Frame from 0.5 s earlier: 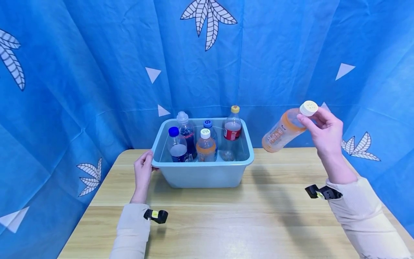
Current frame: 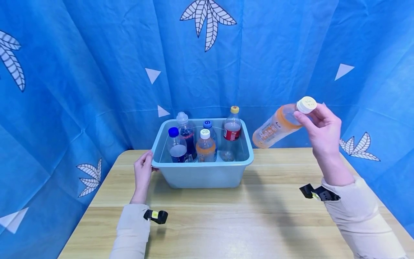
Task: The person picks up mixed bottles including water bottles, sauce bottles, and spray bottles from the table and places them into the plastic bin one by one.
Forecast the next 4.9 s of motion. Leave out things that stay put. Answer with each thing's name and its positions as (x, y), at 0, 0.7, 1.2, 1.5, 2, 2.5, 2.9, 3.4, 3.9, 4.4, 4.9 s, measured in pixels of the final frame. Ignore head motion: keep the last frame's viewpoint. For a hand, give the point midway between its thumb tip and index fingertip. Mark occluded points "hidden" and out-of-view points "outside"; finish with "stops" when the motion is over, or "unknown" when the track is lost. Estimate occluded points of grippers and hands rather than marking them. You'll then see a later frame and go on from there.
clear bottle with orange label and white cap: (281, 124) (267, 121) (255, 125) (248, 128) (242, 134) (237, 139) (234, 143) (232, 147) (231, 149) stops
right hand: (297, 107) (285, 104) (270, 107) (261, 110) (251, 116) (243, 122) (238, 126) (232, 131) (231, 135) (230, 138) (229, 139)

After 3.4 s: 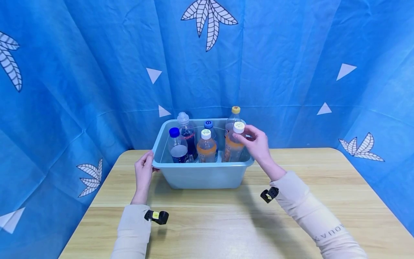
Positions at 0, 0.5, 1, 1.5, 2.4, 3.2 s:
right hand: (234, 131) (232, 135) (231, 138) stops

